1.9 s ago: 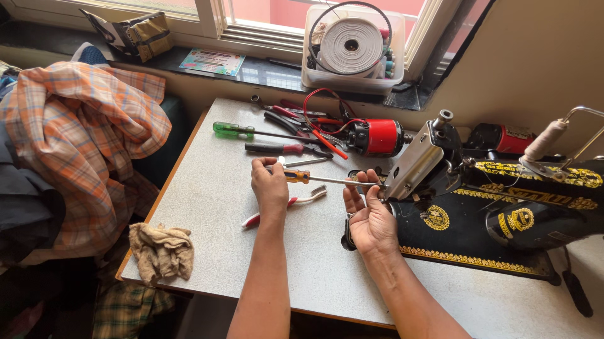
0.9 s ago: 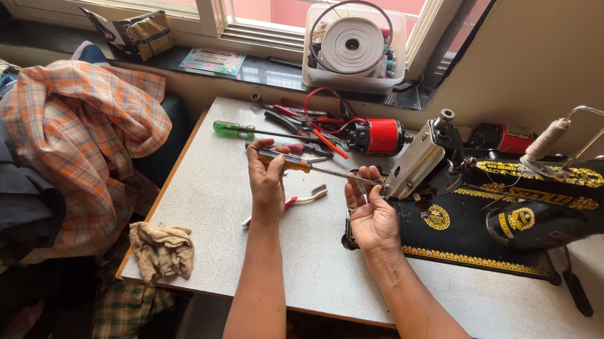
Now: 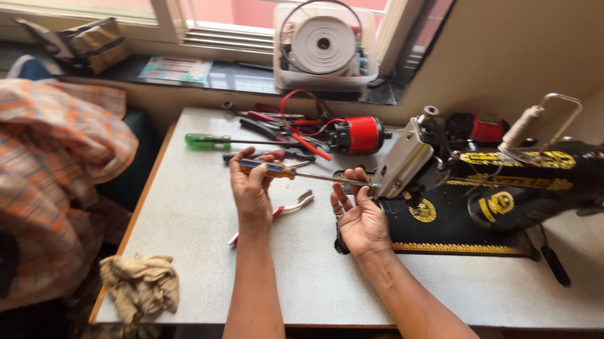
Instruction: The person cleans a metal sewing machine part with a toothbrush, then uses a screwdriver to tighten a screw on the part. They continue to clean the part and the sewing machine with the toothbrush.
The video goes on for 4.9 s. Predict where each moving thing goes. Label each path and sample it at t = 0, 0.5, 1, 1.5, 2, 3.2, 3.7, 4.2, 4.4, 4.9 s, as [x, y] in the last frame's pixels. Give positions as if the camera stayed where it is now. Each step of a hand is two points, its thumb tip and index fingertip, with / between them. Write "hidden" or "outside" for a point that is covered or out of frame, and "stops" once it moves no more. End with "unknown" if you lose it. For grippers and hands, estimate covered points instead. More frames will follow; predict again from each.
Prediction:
yellow and blue handled screwdriver: [293, 173] [293, 175] [294, 175] [294, 177] [293, 173] [295, 176] [282, 274] [213, 251] [238, 243] [301, 239]
left hand: [265, 167]/[252, 148] [261, 167]/[248, 151] [262, 166]/[250, 150] [262, 169]/[257, 161] [258, 162]/[253, 155] [255, 164]/[255, 164] [224, 301]/[198, 308] [254, 253]/[261, 240] [285, 238]/[293, 225] [317, 206]/[314, 197]
right hand: [365, 184]/[358, 171] [366, 185]/[356, 173] [366, 186]/[357, 176] [367, 185]/[357, 177] [362, 185]/[357, 176] [363, 189]/[354, 182] [382, 292]/[365, 296] [349, 261]/[337, 245] [358, 236]/[340, 224] [395, 254]/[392, 252]

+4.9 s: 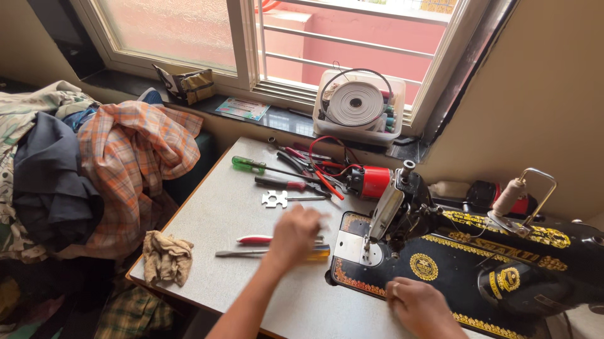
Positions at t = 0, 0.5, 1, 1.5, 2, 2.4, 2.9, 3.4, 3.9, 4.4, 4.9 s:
yellow and blue handled screwdriver: [304, 253] [304, 253] [304, 253] [304, 253] [304, 253] [314, 269] [317, 274] [327, 250] stops
red and white toothbrush: [267, 240] [267, 240] [267, 240] [267, 240] [267, 240] [267, 240] [278, 246] [236, 224] [302, 263] [262, 256] [295, 272]
orange-red handled cutting pliers: [327, 180] [327, 180] [327, 180] [329, 190] [325, 203] [322, 207] stops
green handled screwdriver: [263, 167] [263, 167] [263, 167] [269, 176] [257, 199] stops
red and black electric motor: [369, 182] [369, 182] [369, 182] [387, 181] [389, 180] [384, 187] stops
dark pink handled pliers: [305, 155] [310, 161] [316, 166] [321, 171] [316, 190] [301, 190] stops
black and red handled tool: [291, 186] [291, 186] [291, 186] [296, 196] [292, 214] stops
flat silver multi-spanner: [275, 199] hidden hidden hidden [292, 224] [282, 239] stops
left hand: [327, 226]/[327, 218] [316, 151]/[323, 142] [341, 152]/[339, 153] [330, 169]/[327, 171] [318, 180]/[318, 173] [255, 233]/[257, 226] [269, 253]/[266, 251] [230, 245]/[228, 228] [297, 277]/[293, 264] [257, 273]/[257, 261] [293, 285]/[295, 264]
right hand: [390, 294]/[389, 292] [315, 264]/[315, 227] [327, 255]/[316, 228] [332, 254]/[323, 233] [336, 267]/[327, 245] [338, 276]/[329, 259] [332, 283]/[332, 268] [339, 260]/[346, 247] [341, 248]/[339, 245] [337, 254]/[340, 243] [336, 257]/[336, 247]

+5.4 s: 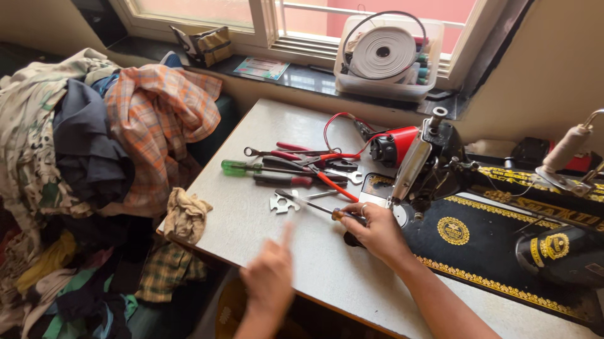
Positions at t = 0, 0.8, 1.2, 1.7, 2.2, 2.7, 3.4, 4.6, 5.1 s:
yellow and blue handled screwdriver: [334, 214] [330, 213] [328, 212] [328, 210] [323, 204] [321, 206] [324, 199] [324, 201] [323, 205]
red and white toothbrush: [288, 233] [296, 238] [291, 234] [267, 225] [304, 229] [260, 226] [305, 230] [283, 226] [259, 171]
left hand: [284, 242]/[287, 219] [295, 251]/[296, 230] [290, 250]/[290, 226] [268, 242]/[269, 218] [304, 250]/[304, 227] [263, 241]/[263, 219] [298, 252]/[303, 229] [281, 245]/[283, 226] [254, 195]/[250, 171]
right hand: [343, 219]/[342, 210] [348, 223]/[348, 211] [350, 212]/[350, 214] [357, 205]/[349, 210] [359, 216]/[361, 205] [359, 219]/[360, 205] [365, 202]/[358, 206] [366, 198]/[357, 212] [355, 205]/[358, 216]

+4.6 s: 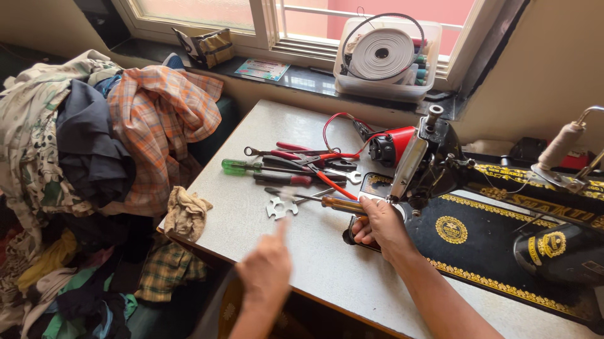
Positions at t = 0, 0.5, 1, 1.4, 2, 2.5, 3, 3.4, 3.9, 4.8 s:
yellow and blue handled screwdriver: [323, 201] [323, 205] [312, 157] [282, 111] [294, 121] stops
red and white toothbrush: [282, 226] [256, 171] [236, 157] [233, 153] [236, 156] [234, 153] [230, 156] [236, 160] [290, 235] [293, 226]
orange-red handled cutting pliers: [329, 172] [329, 172] [329, 172] [327, 170] [323, 167] [320, 165] [306, 175] [323, 228] stops
left hand: [280, 244]/[283, 225] [253, 194]/[249, 170] [238, 167]/[233, 155] [236, 163]/[230, 151] [239, 165]/[234, 156] [234, 162]/[234, 156] [230, 163]/[230, 159] [237, 171]/[240, 169] [284, 246]/[288, 229] [288, 237]/[290, 222]
right hand: [364, 196]/[355, 211] [354, 204]/[357, 215] [328, 180]/[341, 166] [291, 114]/[299, 108] [294, 121]/[295, 122] [334, 181]/[332, 174] [341, 180]/[338, 173] [357, 222]/[350, 221] [358, 226]/[351, 218] [359, 221]/[353, 217]

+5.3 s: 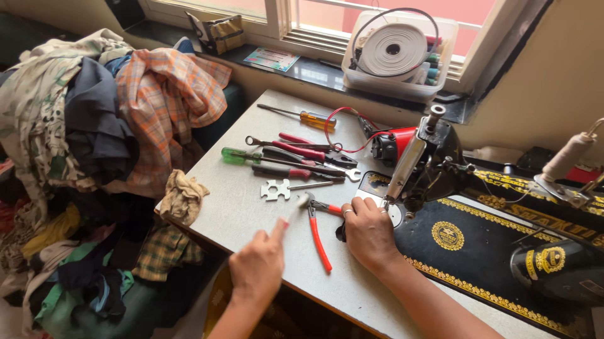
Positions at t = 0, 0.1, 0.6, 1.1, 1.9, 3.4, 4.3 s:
red and white toothbrush: [283, 224] [276, 220] [311, 231] [263, 215] [288, 222] [308, 226] [267, 222]
left hand: [281, 237]/[283, 218] [273, 234]/[273, 218] [299, 241]/[311, 221] [255, 228]/[264, 212] [283, 235]/[286, 221] [301, 241]/[309, 220] [261, 236]/[263, 225]
right hand: [353, 216]/[348, 210] [352, 216]/[348, 211] [344, 217]/[350, 219] [345, 217]/[351, 220] [347, 219]/[350, 212] [335, 220]/[353, 212] [347, 215]/[350, 215]

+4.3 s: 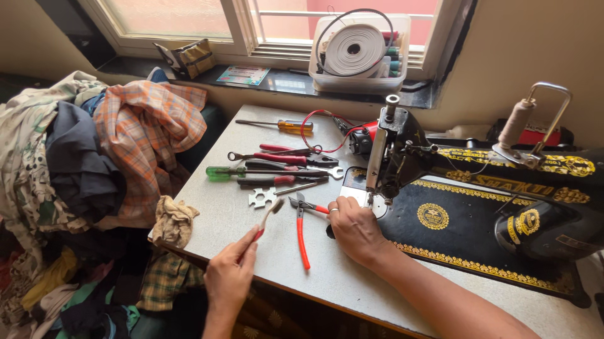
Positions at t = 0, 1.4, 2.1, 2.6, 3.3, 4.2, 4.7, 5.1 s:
red and white toothbrush: [259, 233] [278, 232] [276, 228] [281, 223] [298, 216] [304, 227] [282, 240] [277, 254]
orange-red handled cutting pliers: [306, 219] [311, 207] [318, 205] [317, 204] [318, 204] [302, 212] [305, 211] [306, 217]
left hand: [254, 246]/[255, 235] [277, 248]/[278, 231] [275, 241]/[276, 225] [281, 232]/[283, 217] [295, 233]/[296, 216] [299, 234]/[304, 213] [279, 253]/[286, 237] [267, 260]/[280, 244]
right hand: [334, 214]/[336, 213] [321, 226]/[329, 225] [324, 224]/[331, 221] [326, 224]/[329, 225] [322, 224]/[332, 224] [348, 205]/[339, 195] [347, 209]/[338, 199] [348, 208]/[336, 199]

